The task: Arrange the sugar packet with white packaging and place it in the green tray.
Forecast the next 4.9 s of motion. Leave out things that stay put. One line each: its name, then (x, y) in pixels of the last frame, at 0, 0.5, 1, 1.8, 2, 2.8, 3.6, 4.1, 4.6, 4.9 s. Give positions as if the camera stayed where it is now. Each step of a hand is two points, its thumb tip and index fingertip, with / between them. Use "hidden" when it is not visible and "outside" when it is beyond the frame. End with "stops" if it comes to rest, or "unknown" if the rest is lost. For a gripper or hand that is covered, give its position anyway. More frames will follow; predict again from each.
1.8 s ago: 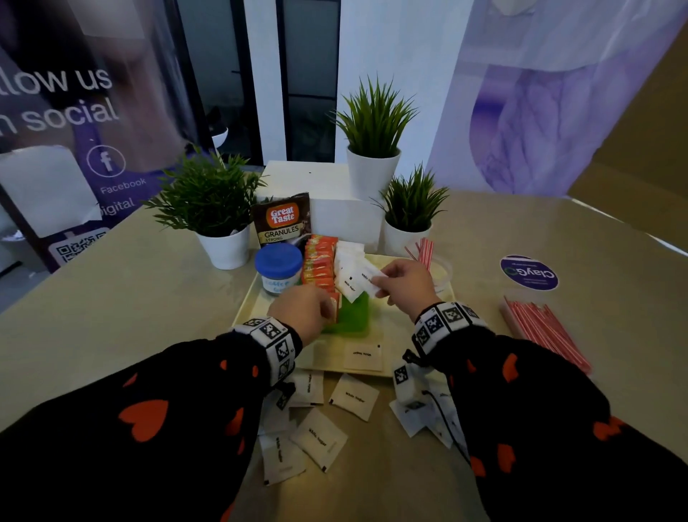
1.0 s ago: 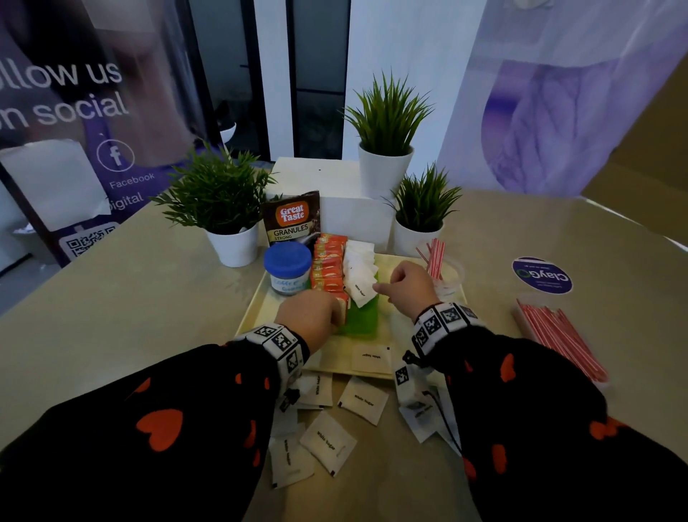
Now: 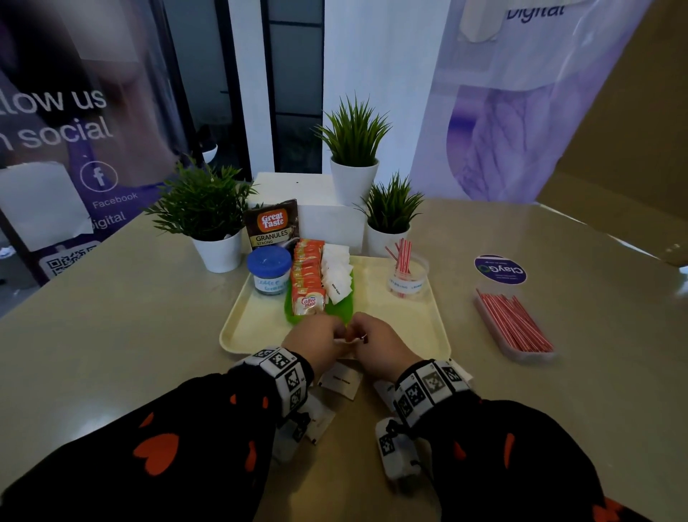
white sugar packet: (346, 340) (321, 362) (309, 375) (316, 391) (316, 392) (333, 289) (317, 297) (295, 346) stops
white sugar packet: (341, 380) (342, 381) (346, 379) (331, 377) (330, 377) (346, 288) (337, 293) hidden hidden hidden
left hand: (354, 346)/(347, 338) (326, 365)/(317, 351) (314, 361)/(317, 355) (326, 366)/(323, 359) (327, 365)/(321, 357) (305, 343)/(302, 351) (310, 349)/(306, 352) (287, 382)/(270, 382) (293, 393)/(284, 384) (298, 395)/(292, 384)
right hand: (349, 347)/(350, 340) (354, 385)/(358, 375) (348, 402)/(361, 381) (332, 380)/(347, 365) (329, 378)/(339, 365) (355, 288)/(357, 290) (337, 303)/(346, 299) (286, 384)/(313, 374) (301, 396)/(302, 364) (314, 386)/(315, 363)

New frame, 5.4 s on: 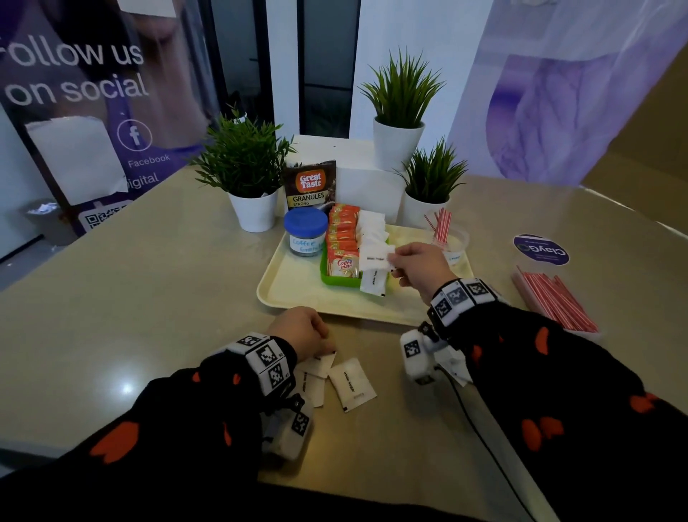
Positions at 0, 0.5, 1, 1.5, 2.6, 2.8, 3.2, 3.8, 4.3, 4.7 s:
white sugar packet: (373, 282) (373, 282) (367, 270) (392, 247) (375, 263) (375, 267) hidden hidden hidden hidden
white sugar packet: (318, 364) (318, 364) (318, 364) (322, 357) (324, 325) (331, 307) (346, 290) (377, 257) (375, 247) (375, 247)
white sugar packet: hidden hidden hidden hidden (323, 351) (323, 351) (323, 351) (326, 350) (332, 315) (340, 280)
left hand: (336, 347)/(327, 334) (335, 348)/(326, 336) (336, 349)/(327, 337) (334, 349)/(320, 326) (326, 294)/(331, 300) (318, 286)/(328, 287) (335, 300)/(331, 289) (327, 355)/(318, 332) (330, 304)/(333, 309) (331, 321)/(319, 307)
right hand: (389, 262)/(393, 259) (388, 254)/(388, 256) (359, 279)/(381, 277) (391, 254)/(391, 251) (392, 260)/(390, 254) (377, 247)/(382, 248) (347, 297)/(351, 293) (377, 269)/(390, 261) (335, 285)/(348, 289) (345, 283)/(345, 280)

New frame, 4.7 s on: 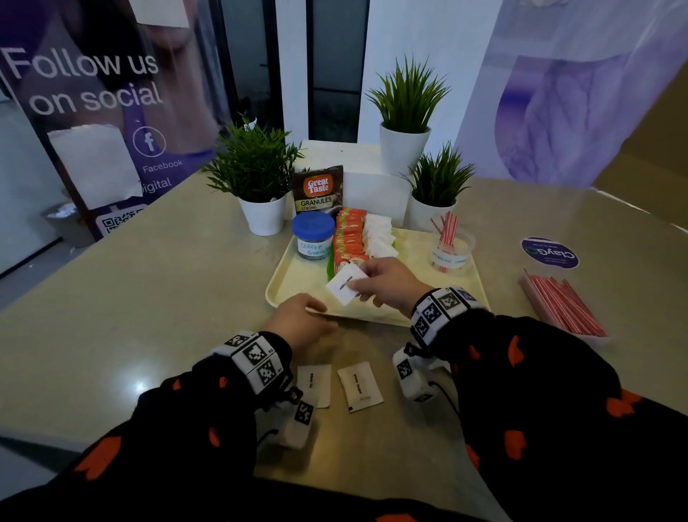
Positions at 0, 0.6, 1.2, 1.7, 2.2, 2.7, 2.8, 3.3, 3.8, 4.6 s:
white sugar packet: (346, 283) (384, 264) (374, 270) (381, 273) (381, 273) hidden hidden hidden hidden hidden
white sugar packet: (315, 384) (309, 379) (319, 374) (318, 378) (337, 345) (386, 259) (383, 261) (376, 267) (379, 258) (382, 264)
left hand: (337, 323)/(326, 309) (321, 380)/(313, 358) (328, 363)/(321, 349) (323, 366)/(311, 353) (334, 328)/(332, 328) (338, 312)/(336, 310) (336, 312)/(336, 311) (337, 311)/(338, 310) (336, 312)/(337, 312) (355, 320)/(339, 306)
right hand: (351, 286)/(351, 283) (388, 262)/(394, 256) (359, 279)/(362, 272) (323, 376)/(325, 345) (335, 342)/(344, 335) (395, 259)/(405, 255) (391, 261)/(402, 257) (368, 278)/(390, 273) (379, 275)/(387, 244) (413, 294)/(431, 288)

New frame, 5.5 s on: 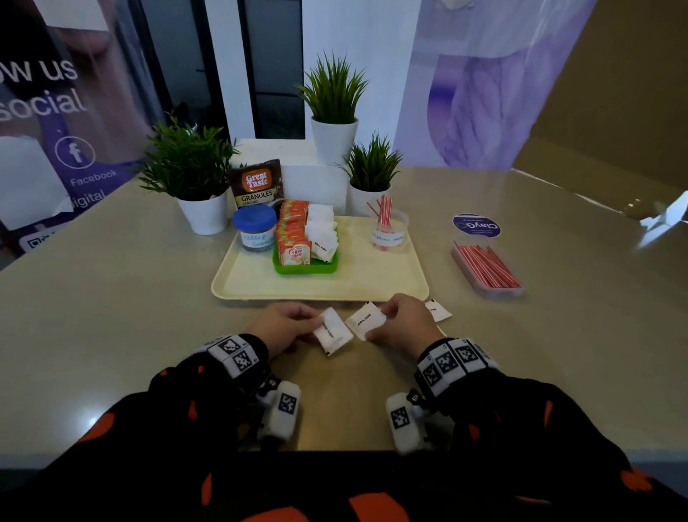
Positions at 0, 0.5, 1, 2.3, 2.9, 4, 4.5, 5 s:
white sugar packet: (332, 330) (320, 310) (321, 319) (317, 317) (305, 311) (313, 317) (333, 234) (320, 251)
white sugar packet: (365, 321) (348, 318) (356, 315) (333, 317) (323, 309) (310, 310) (330, 241) (320, 249)
white sugar packet: hidden hidden (415, 323) (393, 320) (362, 335) (317, 324) (333, 244) (320, 244)
left hand: (323, 323)/(321, 323) (308, 303)/(304, 310) (317, 320)/(320, 317) (316, 312)/(315, 313) (309, 307)/(312, 306) (312, 302)/(308, 306) (291, 295)/(301, 294) (293, 292)/(301, 294)
right hand: (368, 336)/(384, 319) (349, 315)/(370, 313) (362, 315)/(351, 309) (386, 314)/(402, 312) (349, 336)/(367, 327) (317, 297)/(315, 318) (343, 237)/(345, 242) (332, 250)/(326, 242)

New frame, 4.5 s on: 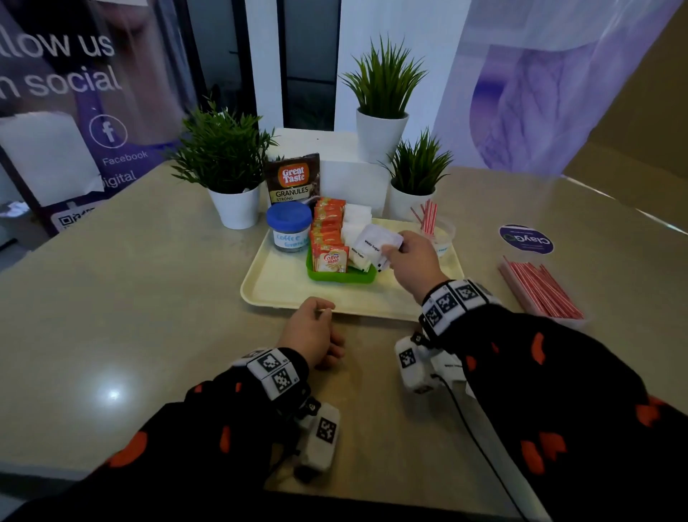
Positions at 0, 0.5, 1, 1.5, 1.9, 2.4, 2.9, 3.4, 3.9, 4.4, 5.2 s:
white sugar packet: (376, 243) (358, 258) (358, 261) stops
white sugar packet: (370, 249) (357, 255) hidden hidden hidden hidden hidden hidden hidden hidden hidden
white sugar packet: (375, 254) (359, 251) hidden hidden hidden hidden hidden hidden hidden hidden hidden
white sugar packet: hidden hidden hidden (439, 337) (442, 340) (430, 331) (423, 328) (426, 340) (406, 329) stops
white sugar packet: hidden hidden hidden (467, 341) (466, 341) (473, 343) (459, 329) (438, 341) (418, 336) (410, 329) (413, 329)
left hand: (326, 306)/(336, 307) (328, 303)/(335, 306) (329, 303)/(336, 306) (400, 333)/(399, 330) (445, 331)/(427, 344) (419, 334)/(414, 337) (412, 334)/(417, 322) (422, 338)/(425, 337) (418, 332)/(413, 326) (406, 325)/(403, 316) (399, 310)/(406, 312)
right hand: (386, 246)/(387, 251) (370, 258)/(364, 248) (355, 260)/(364, 240) (439, 297)/(453, 298) (459, 344)/(477, 354) (475, 348)/(481, 339) (461, 329)/(471, 329) (435, 337)/(455, 337) (442, 350)/(449, 338) (450, 371)/(460, 352) (446, 379)/(452, 359)

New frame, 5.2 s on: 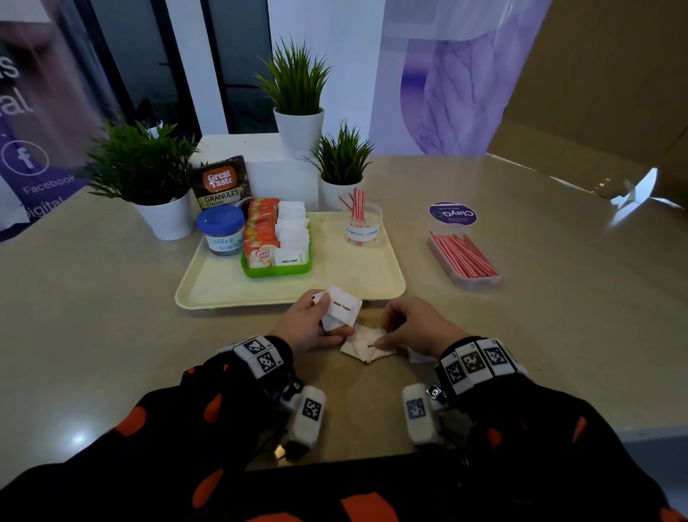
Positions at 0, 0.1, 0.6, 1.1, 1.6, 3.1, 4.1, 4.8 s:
white sugar packet: (332, 307) (332, 307) (330, 307) (329, 305) (336, 307) (280, 236) (283, 254) (290, 255)
white sugar packet: (342, 307) (342, 306) (341, 308) (338, 306) (342, 310) (284, 236) (285, 254) (290, 257)
white sugar packet: (374, 344) (373, 344) (370, 347) (374, 312) (351, 306) (286, 235) (286, 254) (290, 259)
white sugar packet: (353, 344) (353, 344) (353, 344) (353, 344) (353, 344) (283, 234) (285, 254) (291, 261)
left hand: (328, 291)/(336, 293) (328, 291)/(335, 292) (338, 306)/(335, 296) (330, 300)/(333, 295) (342, 304)/(343, 301) (298, 243)/(313, 245) (272, 262)/(277, 264) (273, 267)/(276, 256)
right hand: (380, 348)/(383, 329) (383, 345)/(381, 327) (372, 355)/(380, 336) (388, 310)/(385, 310) (364, 304)/(364, 294) (299, 238)/(292, 223) (290, 256)/(288, 256) (307, 250)/(303, 241)

